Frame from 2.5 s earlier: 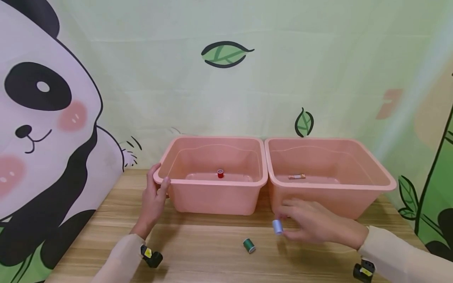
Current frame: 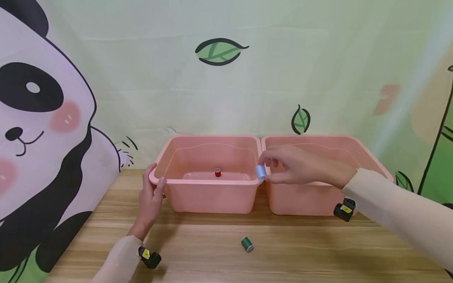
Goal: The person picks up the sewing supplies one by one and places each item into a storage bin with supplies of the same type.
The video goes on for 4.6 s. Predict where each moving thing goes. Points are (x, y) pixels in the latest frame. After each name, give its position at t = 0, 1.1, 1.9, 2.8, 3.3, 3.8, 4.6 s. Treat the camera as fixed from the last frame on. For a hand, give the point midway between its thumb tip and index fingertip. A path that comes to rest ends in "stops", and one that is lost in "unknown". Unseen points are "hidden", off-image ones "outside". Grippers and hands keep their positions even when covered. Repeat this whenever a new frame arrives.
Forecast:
light blue thread spool: (261, 172) (246, 151) (236, 146) (223, 140) (223, 141) (222, 141) (230, 178)
right hand: (259, 171) (243, 153) (234, 149) (221, 142) (221, 144) (220, 143) (216, 139)

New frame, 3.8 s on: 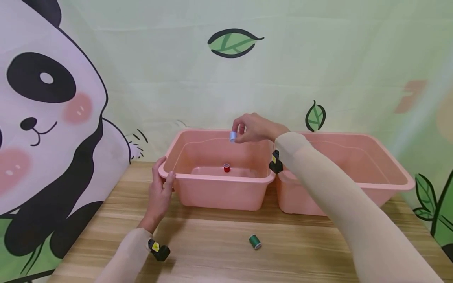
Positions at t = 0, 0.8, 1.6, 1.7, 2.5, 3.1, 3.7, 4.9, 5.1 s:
light blue thread spool: (233, 137) (240, 175) stops
right hand: (230, 139) (226, 134) (226, 137) (226, 138) (227, 162) (235, 195) (236, 224) (248, 233) (250, 235)

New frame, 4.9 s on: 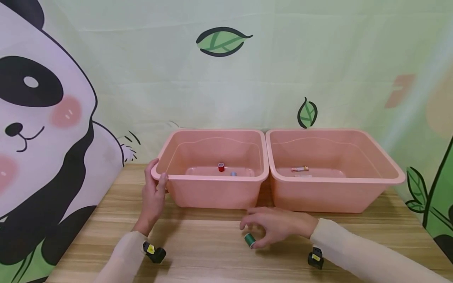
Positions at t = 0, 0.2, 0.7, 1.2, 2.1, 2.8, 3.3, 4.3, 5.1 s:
green thread spool: (250, 240) (250, 240) (250, 240) (250, 239) (250, 239) (247, 236) (246, 232) (241, 225) (239, 218)
right hand: (243, 232) (244, 234) (246, 235) (245, 234) (245, 234) (242, 230) (242, 227) (237, 220) (234, 214)

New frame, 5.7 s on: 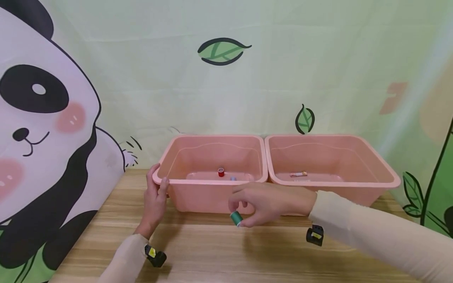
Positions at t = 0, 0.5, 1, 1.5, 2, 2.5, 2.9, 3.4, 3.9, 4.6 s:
green thread spool: (236, 219) (233, 206) (228, 177) (228, 157) (229, 147) (228, 144) (227, 145) (228, 145) hidden hidden
right hand: (233, 215) (230, 204) (226, 176) (225, 158) (225, 148) (224, 147) stops

